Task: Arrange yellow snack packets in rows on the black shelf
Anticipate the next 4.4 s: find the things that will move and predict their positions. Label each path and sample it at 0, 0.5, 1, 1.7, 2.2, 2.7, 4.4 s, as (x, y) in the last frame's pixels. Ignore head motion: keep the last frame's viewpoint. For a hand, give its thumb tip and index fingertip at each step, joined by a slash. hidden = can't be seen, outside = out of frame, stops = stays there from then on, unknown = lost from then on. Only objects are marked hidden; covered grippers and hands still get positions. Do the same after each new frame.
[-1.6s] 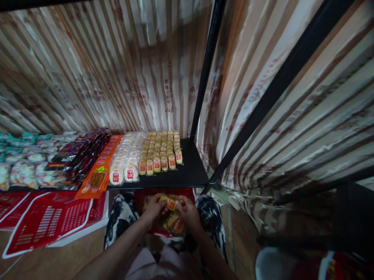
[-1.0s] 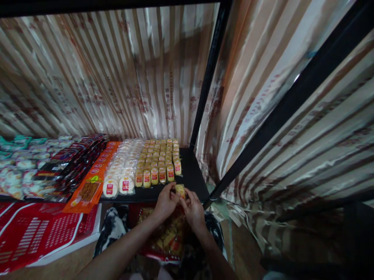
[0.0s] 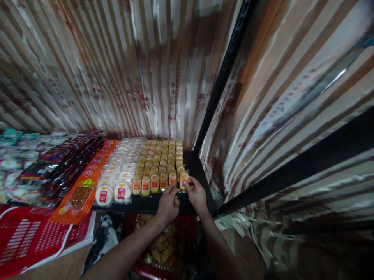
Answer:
yellow snack packet with red label: (184, 180) (180, 180) (180, 177) stops
left hand: (174, 199)/(181, 191) (173, 199)/(180, 191) (174, 199)/(183, 187) (177, 199)/(183, 185) stops
right hand: (185, 181)/(186, 178) (183, 182)/(183, 177) (186, 184)/(183, 177) (183, 170)/(182, 164) (185, 164)/(183, 159) unknown

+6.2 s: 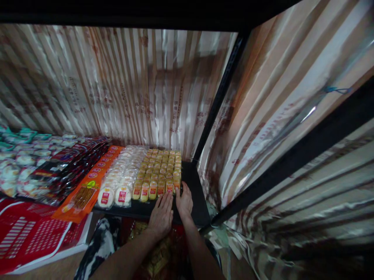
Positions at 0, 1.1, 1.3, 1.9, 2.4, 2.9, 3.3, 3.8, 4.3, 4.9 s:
left hand: (172, 211)/(173, 198) (169, 205)/(172, 196) (167, 205)/(169, 196) (158, 206)/(159, 191) (159, 202)/(159, 188) (157, 200)/(159, 186) (158, 200)/(160, 186) (158, 200)/(159, 185) (160, 200)/(158, 184) (147, 196)/(141, 183)
right hand: (179, 188)/(182, 182) (173, 187)/(182, 177) (170, 188)/(180, 178) (166, 188)/(180, 177) (165, 188)/(181, 177) (166, 188)/(183, 178) (166, 187)/(183, 179) (166, 187)/(184, 179) (165, 188)/(180, 177) (164, 189)/(180, 177)

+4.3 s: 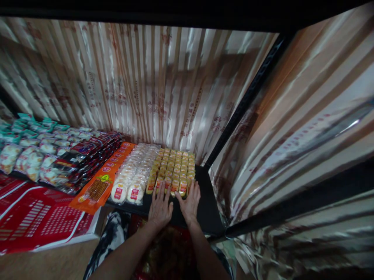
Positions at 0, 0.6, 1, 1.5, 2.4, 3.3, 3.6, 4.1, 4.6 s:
left hand: (172, 202)/(171, 186) (159, 196)/(155, 183) (160, 192)/(156, 180) (159, 192)/(155, 179) (160, 188)/(157, 176) (160, 190)/(163, 185) (161, 190)/(165, 181) stops

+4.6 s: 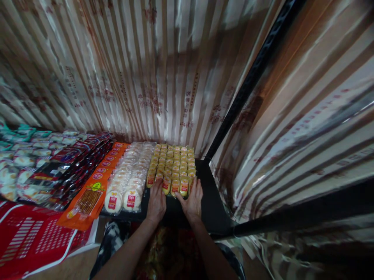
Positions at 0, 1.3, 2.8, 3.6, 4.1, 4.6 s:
left hand: (161, 193)/(164, 182) (165, 200)/(170, 189) (165, 200)/(172, 185) (166, 199)/(171, 187) (172, 205)/(178, 195) (172, 202)/(179, 192)
right hand: (177, 192)/(195, 179) (177, 192)/(195, 179) (186, 190)/(188, 187) (189, 189)/(191, 187) stops

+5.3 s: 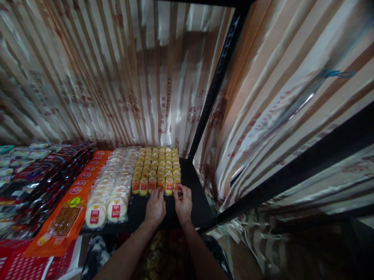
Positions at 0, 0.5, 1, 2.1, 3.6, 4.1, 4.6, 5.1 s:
left hand: (161, 199)/(165, 190) (165, 197)/(171, 190) (169, 196)/(172, 188) (178, 201)/(181, 187) (178, 198)/(179, 184) stops
right hand: (177, 190)/(177, 186) (178, 190)/(177, 186) (179, 191)/(177, 185) (168, 150)/(169, 145) (168, 150)/(168, 148) (161, 151)/(162, 147) (157, 151)/(159, 147) (150, 151)/(152, 147)

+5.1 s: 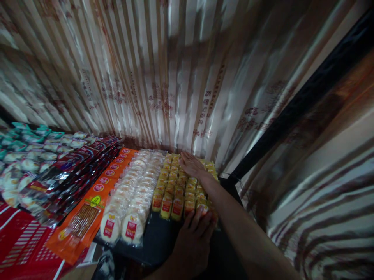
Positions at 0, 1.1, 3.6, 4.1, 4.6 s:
right hand: (178, 160)/(180, 154) (205, 162)/(205, 160) (222, 176)/(206, 172) (223, 176)/(211, 171) unknown

